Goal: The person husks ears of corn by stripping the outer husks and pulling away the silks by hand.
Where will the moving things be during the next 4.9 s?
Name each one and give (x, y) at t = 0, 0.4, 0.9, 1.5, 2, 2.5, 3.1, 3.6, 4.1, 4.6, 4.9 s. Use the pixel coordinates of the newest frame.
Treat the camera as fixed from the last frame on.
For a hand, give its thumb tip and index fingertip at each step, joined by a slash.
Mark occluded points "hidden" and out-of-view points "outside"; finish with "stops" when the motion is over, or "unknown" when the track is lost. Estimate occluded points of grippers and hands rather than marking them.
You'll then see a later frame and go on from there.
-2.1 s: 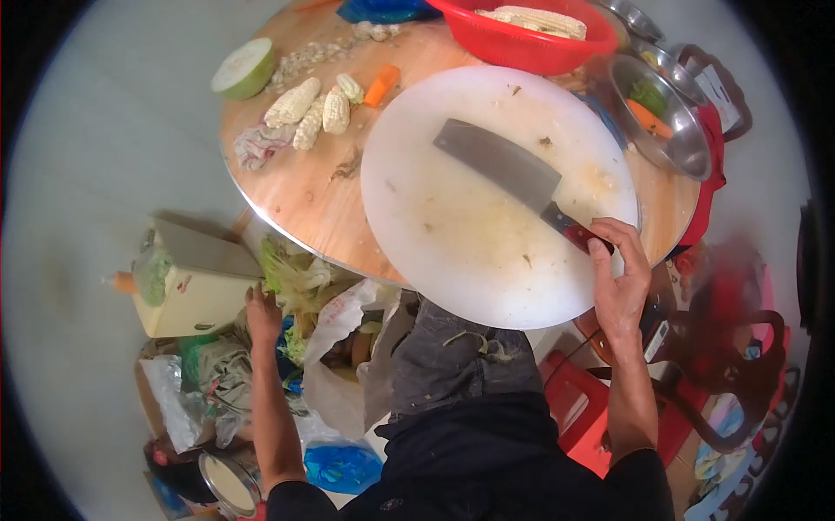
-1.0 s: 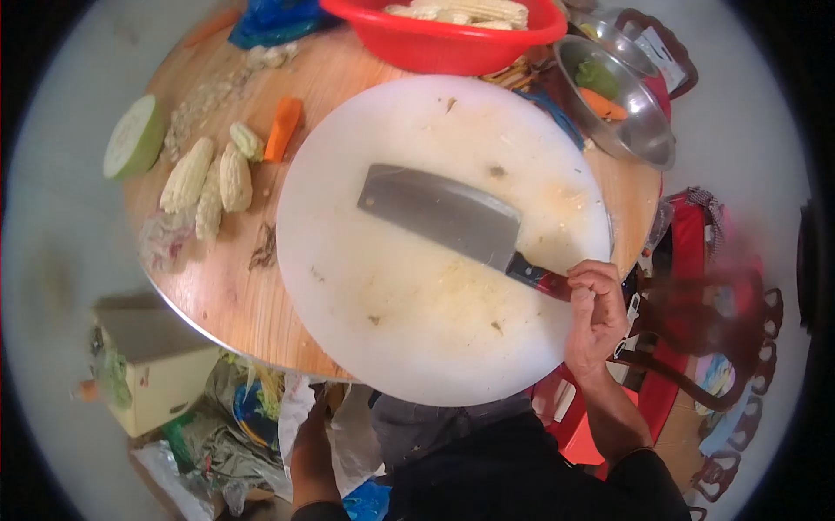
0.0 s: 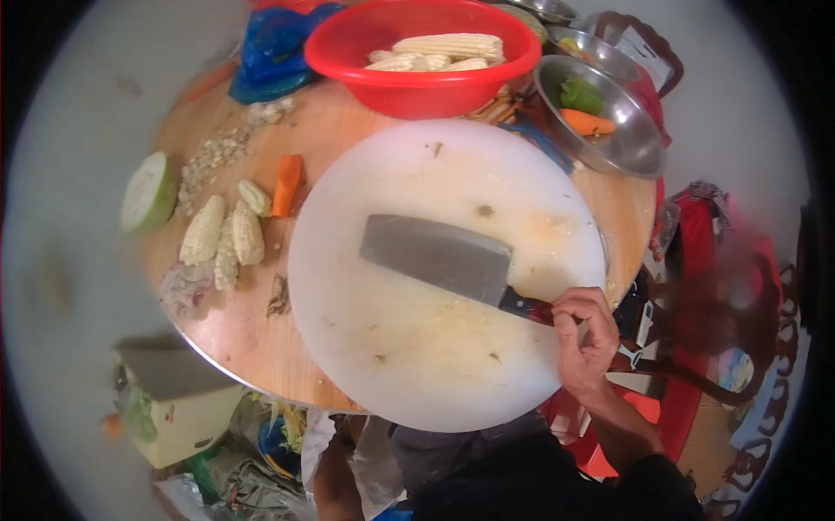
ear of corn in green-yellow husk: hidden hidden hidden hidden hidden (344, 483) (302, 510) (404, 299) (480, 307) (520, 278) (490, 274)
left hand: (346, 414)/(346, 410) (343, 420)/(343, 417) (342, 423)/(341, 420) (344, 426)/(343, 423) (335, 428)/(333, 422) (312, 500)/(313, 488) outside/(195, 491) (383, 311)/(382, 246) (532, 295)/(444, 208) (558, 264)/(473, 152) (517, 272)/(443, 161)

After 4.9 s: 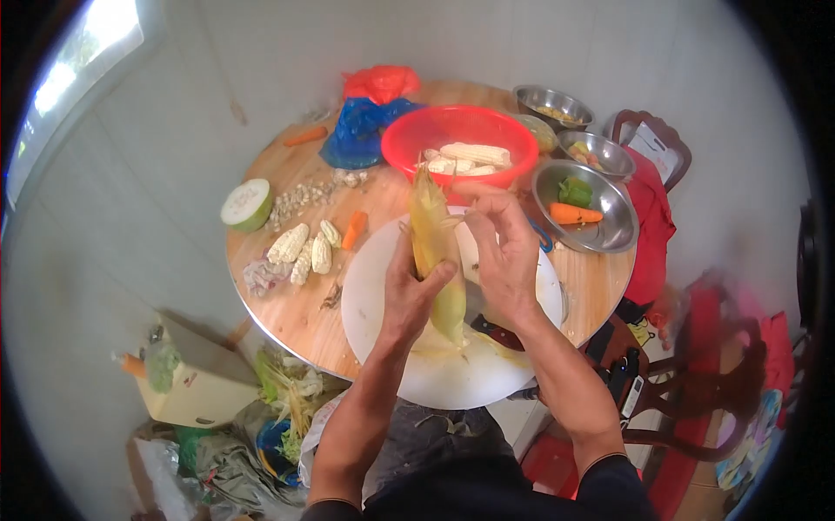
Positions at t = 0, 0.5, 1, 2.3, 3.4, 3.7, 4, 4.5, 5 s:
ear of corn in green-yellow husk: (437, 258) (438, 264) (429, 263) (467, 275) (452, 296) (428, 298) (428, 291) (408, 288) (401, 256)
left hand: (452, 263)/(431, 219) (444, 279)/(438, 244) (416, 246)/(419, 221) (471, 276)/(461, 227) (430, 255)/(452, 258) (434, 250)/(428, 256) (425, 238)/(421, 244) (389, 223)/(391, 231) (416, 221)/(398, 208)
right hand: (469, 215)/(471, 212) (485, 300)/(484, 298) (478, 310)/(479, 311) (500, 231)/(497, 226) (510, 293)/(500, 299) (493, 321)/(483, 339) (495, 366)/(481, 377) (495, 392)/(482, 398) (487, 359)/(471, 352)

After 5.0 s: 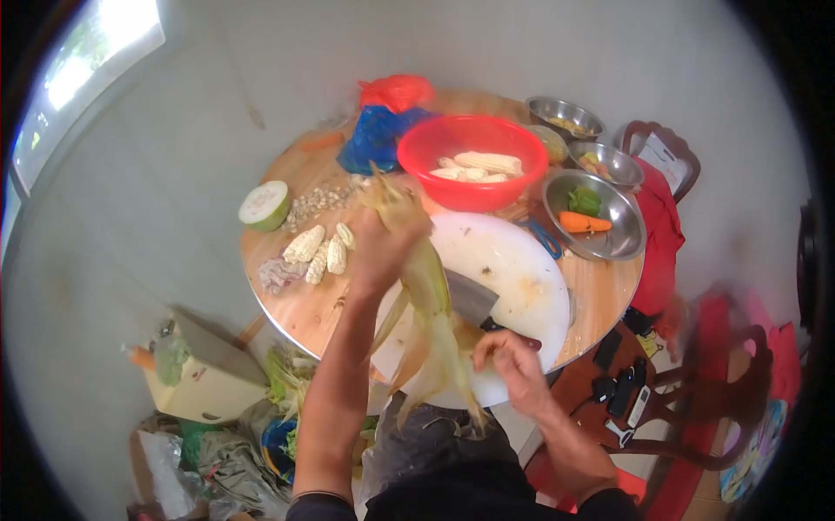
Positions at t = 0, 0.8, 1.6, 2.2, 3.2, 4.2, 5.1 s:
ear of corn in green-yellow husk: (415, 254) (459, 266) (405, 260) (433, 268) (468, 276) (387, 282) (439, 280)
left hand: (430, 221)/(413, 209) (486, 277)/(465, 215) (386, 227)/(382, 214) (416, 241)/(428, 224) (458, 263)/(464, 230) (377, 233)/(370, 232) (462, 305)/(447, 232)
right hand: (494, 355)/(479, 349) (494, 214)/(484, 220) (497, 356)/(486, 370) (468, 298)/(480, 268) (498, 250)/(501, 238) (500, 350)/(500, 347) (487, 313)/(485, 282)

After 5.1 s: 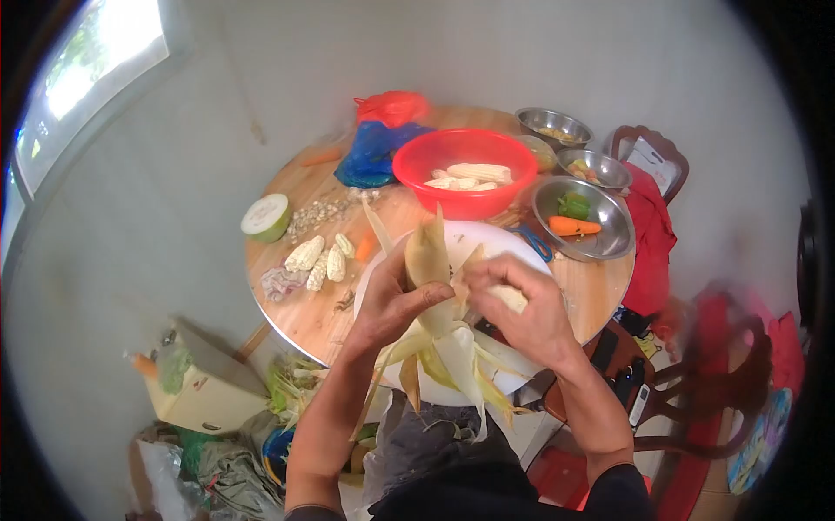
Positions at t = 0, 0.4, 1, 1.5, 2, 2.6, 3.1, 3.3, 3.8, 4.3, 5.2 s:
ear of corn in green-yellow husk: (432, 274) (444, 279) (393, 265) (426, 272) (434, 266) (419, 259) (432, 261) (432, 261) (444, 262) (449, 263) (412, 261)
left hand: (453, 294)/(438, 231) (465, 297)/(450, 237) (399, 261)/(391, 229) (438, 279)/(432, 232) (447, 279)/(442, 229) (415, 256)/(419, 224) (421, 244)/(437, 225) (420, 246)/(433, 223) (448, 259)/(452, 221) (444, 249)/(453, 220) (389, 230)/(409, 223)
right hand: (476, 300)/(473, 273) (468, 241)/(469, 226) (480, 328)/(482, 337) (475, 265)/(476, 242) (473, 239)/(470, 236) (489, 282)/(486, 277) (439, 269)/(454, 263) (440, 276)/(450, 271) (456, 273)/(466, 263) (459, 278)/(470, 277) (479, 367)/(481, 368)

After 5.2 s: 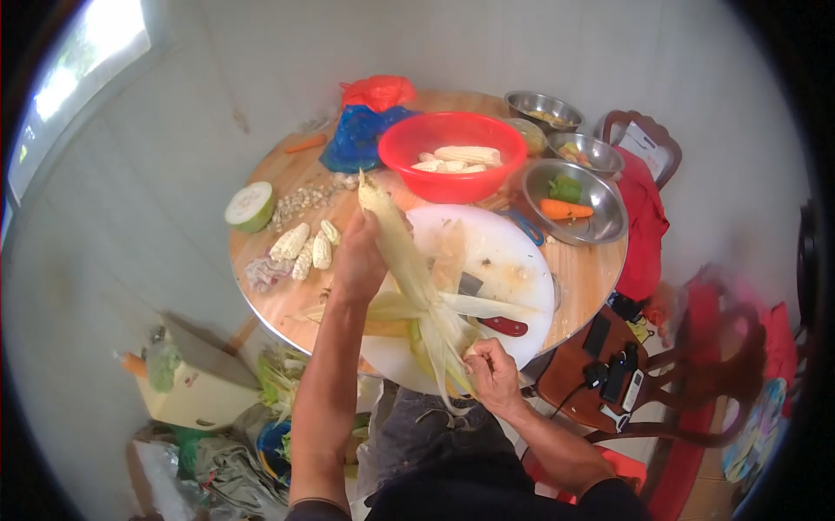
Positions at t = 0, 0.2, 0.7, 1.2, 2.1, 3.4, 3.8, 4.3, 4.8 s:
ear of corn in green-yellow husk: (398, 247) (394, 252) (441, 264) (461, 269) (461, 267) (398, 257) (408, 258) (434, 253) (427, 255)
left hand: (373, 215)/(395, 208) (371, 220)/(391, 214) (464, 279)/(442, 224) (473, 299)/(469, 234) (473, 287)/(467, 228) (370, 212)/(407, 223) (368, 214)/(408, 217) (423, 217)/(439, 210) (412, 216)/(438, 221)
right hand: (471, 357)/(473, 357) (472, 359)/(477, 357) (475, 266)/(490, 253) (470, 262)/(491, 253) (468, 290)/(485, 288) (484, 351)/(475, 356) (470, 365)/(461, 357) (430, 265)/(454, 238) (429, 267)/(452, 250)

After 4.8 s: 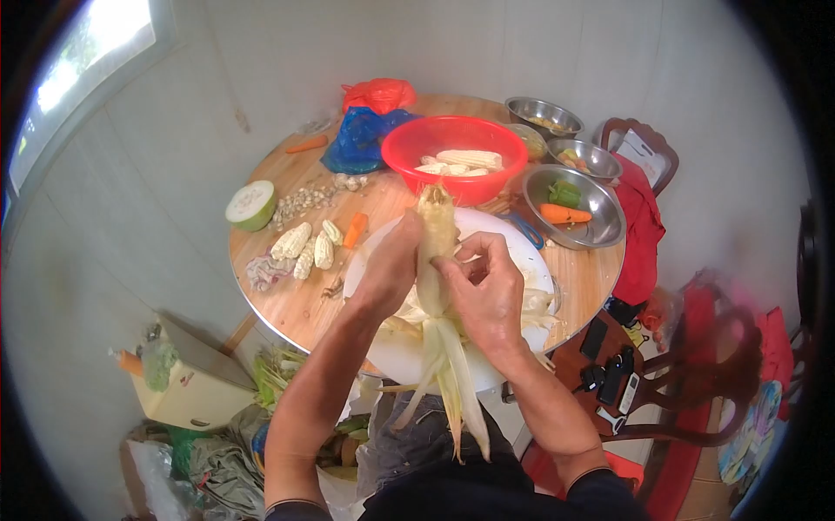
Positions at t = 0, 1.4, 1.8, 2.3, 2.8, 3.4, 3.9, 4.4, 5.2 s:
ear of corn in green-yellow husk: (436, 254) (420, 260) (431, 261) (436, 260) (413, 254) (405, 241) (410, 239) (411, 246) (400, 246)
left hand: (423, 215)/(446, 221) (433, 243)/(431, 219) (451, 244)/(439, 218) (440, 240)/(436, 221) (400, 225)/(410, 216) (387, 222)/(404, 216) (410, 217)/(406, 201) (396, 211)/(406, 207) (362, 223)/(392, 211)
right hand: (438, 265)/(460, 249) (444, 263)/(441, 246) (458, 252)/(455, 249) (448, 260)/(448, 250) (423, 277)/(425, 261) (407, 276)/(426, 254) (425, 272)/(437, 257) (471, 255)/(463, 254) (409, 256)/(425, 216)

